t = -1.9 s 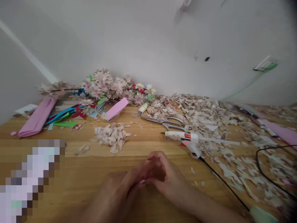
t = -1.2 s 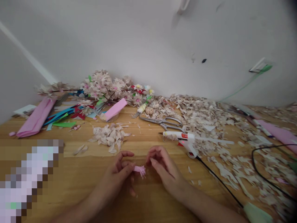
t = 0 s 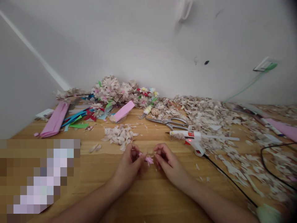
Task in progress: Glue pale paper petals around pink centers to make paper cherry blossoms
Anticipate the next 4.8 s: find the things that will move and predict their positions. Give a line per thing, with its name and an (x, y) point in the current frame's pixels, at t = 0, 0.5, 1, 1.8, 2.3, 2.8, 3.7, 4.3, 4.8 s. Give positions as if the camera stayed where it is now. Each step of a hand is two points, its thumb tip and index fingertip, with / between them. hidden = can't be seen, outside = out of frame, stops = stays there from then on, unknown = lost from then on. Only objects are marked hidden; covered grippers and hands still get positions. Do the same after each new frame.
pink fringed paper roll: (147, 159) (146, 165) (180, 185) (135, 175) (131, 160) (132, 161) (134, 163) (130, 164) (129, 164)
left hand: (147, 153)/(139, 153) (147, 161)/(137, 158) (185, 177)/(172, 177) (137, 158)/(132, 174) (134, 149)/(132, 152) (133, 153)/(139, 152) (135, 156)/(140, 159) (134, 153)/(137, 154) (134, 153)/(132, 157)
right hand: (156, 154)/(154, 153) (161, 146)/(158, 141) unknown

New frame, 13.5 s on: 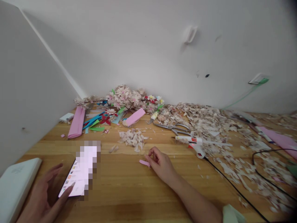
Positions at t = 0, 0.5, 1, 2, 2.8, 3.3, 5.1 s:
pink fringed paper roll: (145, 163) (145, 163) (145, 163) (141, 145) (154, 163) (143, 151) (151, 176)
right hand: (147, 156)/(149, 158) (147, 157)/(149, 158) (150, 155)/(147, 151) (154, 152)/(155, 151) (146, 162)/(145, 157) (150, 159)/(148, 152) unknown

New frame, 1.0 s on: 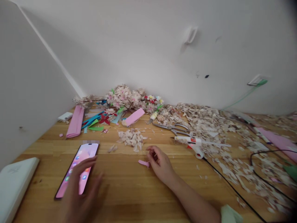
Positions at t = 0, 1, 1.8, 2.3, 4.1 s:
pink fringed paper roll: (144, 163) (140, 145) (153, 164) (142, 151) (150, 177)
left hand: (96, 174)/(94, 161) (144, 146)/(142, 148) (152, 175)/(149, 174) (145, 155)/(141, 159) (149, 174)/(158, 181)
right hand: (149, 155)/(146, 151) (152, 153)/(154, 151) (145, 163)/(144, 157) (149, 160)/(147, 152) unknown

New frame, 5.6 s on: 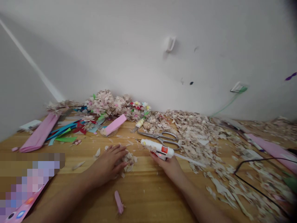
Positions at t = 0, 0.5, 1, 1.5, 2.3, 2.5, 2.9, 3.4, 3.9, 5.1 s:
white hot glue gun: (160, 149) (158, 149) (158, 150) (157, 150) (154, 154) (154, 154) (153, 154) (153, 155) (153, 155) (152, 157)
left hand: (125, 162)/(128, 152) (110, 142)/(115, 137) unknown
right hand: (151, 154)/(150, 150) (152, 153)/(151, 149) (151, 154)/(150, 150) (151, 156)/(151, 151) (150, 159)/(149, 155) (150, 158)/(149, 155) (150, 159)/(149, 156) (149, 159)/(150, 158) (150, 160)/(150, 159) (149, 160)/(151, 162)

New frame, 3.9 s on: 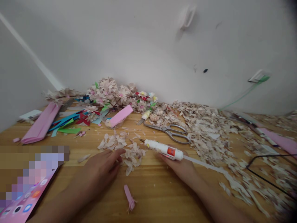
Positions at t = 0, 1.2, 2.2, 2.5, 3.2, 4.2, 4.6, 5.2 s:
white hot glue gun: (167, 151) (165, 152) (160, 168) (158, 169) (158, 170) (157, 169) (166, 146) (168, 142)
left hand: (117, 163)/(124, 154) (117, 161)/(124, 154) (123, 157)/(120, 145) (123, 155)/(119, 146) (125, 157)/(119, 148) (125, 158)/(119, 149) (125, 158)/(119, 148) (122, 156)/(119, 149)
right hand: (160, 154)/(159, 152) (159, 154)/(160, 156) (157, 170)/(152, 165) (153, 171)/(154, 168) (154, 171)/(157, 171) (155, 170)/(158, 172) (161, 150)/(161, 147) (177, 158)/(181, 150)

